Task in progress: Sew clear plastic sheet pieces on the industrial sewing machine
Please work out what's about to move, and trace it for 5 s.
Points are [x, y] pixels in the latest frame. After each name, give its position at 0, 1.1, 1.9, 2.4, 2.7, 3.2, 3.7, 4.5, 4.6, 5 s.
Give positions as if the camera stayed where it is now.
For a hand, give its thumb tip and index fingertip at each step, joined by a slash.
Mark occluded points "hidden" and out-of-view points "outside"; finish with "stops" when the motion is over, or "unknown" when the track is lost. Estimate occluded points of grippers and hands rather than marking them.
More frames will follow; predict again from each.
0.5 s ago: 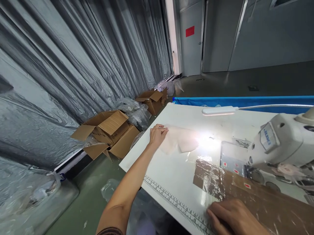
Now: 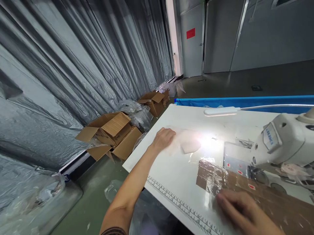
clear plastic sheet piece: [175, 142] [245, 192] [247, 192] [255, 204] hidden hidden hidden hidden hidden hidden
clear plastic sheet piece: hidden hidden hidden hidden hidden [190, 148] [211, 158] [236, 185] [236, 187] [233, 184]
left hand: [176, 135]/[177, 138] [244, 190]/[245, 178] [232, 164]/[222, 163] [239, 178]/[232, 173] [194, 152]/[195, 148] [185, 135]/[186, 136] [211, 155]/[215, 150] [234, 193]/[227, 167] [230, 186]/[226, 165] [226, 177]/[218, 154]
right hand: [217, 191]/[217, 205] [260, 201]/[253, 196] [271, 184]/[267, 194] [262, 214]/[253, 204] unknown

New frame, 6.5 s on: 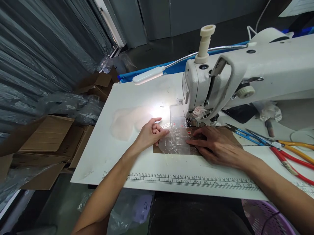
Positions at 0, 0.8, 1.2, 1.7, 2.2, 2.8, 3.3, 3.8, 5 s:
clear plastic sheet piece: [176, 139] [180, 138] [181, 138] [181, 138] [181, 138] [183, 137] [182, 132] [182, 128] [184, 130]
left hand: [169, 130]/[162, 120] [187, 134]/[187, 126] [186, 135]/[187, 124] [186, 135]/[186, 124] [188, 135]/[187, 124] [185, 143]/[188, 135] [187, 136]/[186, 127] [181, 126]/[181, 120] [186, 151]/[187, 147]
right hand: [198, 149]/[187, 145] [197, 143]/[186, 137] [197, 143]/[187, 136] [197, 143]/[187, 136] [197, 144]/[187, 138] [196, 143]/[188, 135] [197, 144]/[189, 135] [207, 132]/[199, 129] [198, 139]/[188, 134]

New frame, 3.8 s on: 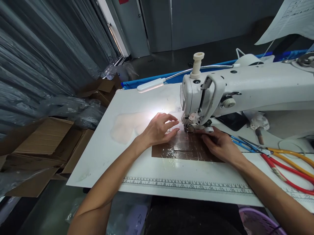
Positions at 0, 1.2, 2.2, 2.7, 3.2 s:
clear plastic sheet piece: [180, 133] [181, 135] [179, 132] [179, 129] [179, 126]
left hand: [178, 131]/[178, 126] [182, 155]/[184, 151] [182, 150]/[185, 141] [182, 147]/[184, 136] [184, 146]/[183, 132]
right hand: [203, 138]/[195, 135] [194, 145]/[186, 140] [194, 146]/[186, 138] [197, 140]/[189, 135] [202, 132]/[196, 130]

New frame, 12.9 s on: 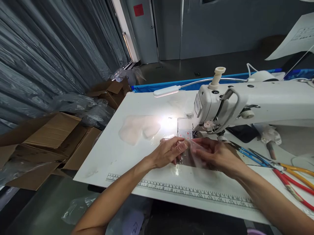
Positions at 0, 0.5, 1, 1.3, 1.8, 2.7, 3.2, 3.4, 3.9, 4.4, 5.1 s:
clear plastic sheet piece: [192, 152] [185, 149] [187, 149] [187, 149] [187, 149] [188, 150] [188, 149] [188, 149] [188, 149] [189, 148] [189, 145]
left hand: [185, 145]/[187, 141] [183, 147]/[179, 135] [185, 149]/[179, 137] [186, 150]/[179, 137] [186, 150]/[180, 137] [193, 144]/[193, 139] [193, 145]/[195, 138] [194, 144]/[194, 138] [194, 145]/[194, 138] [194, 148]/[194, 148] [195, 147]/[193, 141]
right hand: [194, 150]/[192, 143] [200, 153]/[192, 146] [201, 154]/[193, 147] [202, 154]/[193, 147] [205, 161]/[194, 155] [204, 158]/[195, 151] [202, 157]/[194, 148] [203, 156]/[194, 149] [202, 155]/[194, 149] [203, 156]/[194, 149] [202, 155]/[195, 145]

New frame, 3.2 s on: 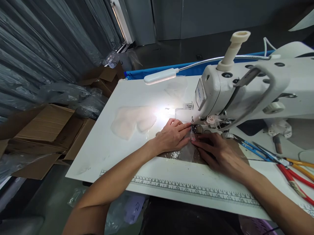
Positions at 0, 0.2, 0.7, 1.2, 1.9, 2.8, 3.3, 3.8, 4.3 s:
clear plastic sheet piece: [185, 144] [185, 144] [186, 144] [187, 142] [187, 139] [189, 135] [188, 135] [188, 137] [188, 132]
left hand: [191, 140]/[193, 131] [192, 139]/[192, 132] [193, 140]/[193, 132] [193, 143]/[192, 143] [193, 142]/[191, 135] [185, 142]/[187, 139] [187, 151]/[190, 146] [187, 151]/[190, 152] [186, 156]/[187, 154]
right hand: [201, 152]/[192, 143] [201, 152]/[192, 144] [201, 151]/[192, 144] [201, 152]/[192, 144] [200, 151]/[193, 139] [209, 141]/[201, 139] [208, 139]/[201, 137] [202, 144]/[193, 138] [202, 147]/[192, 141]

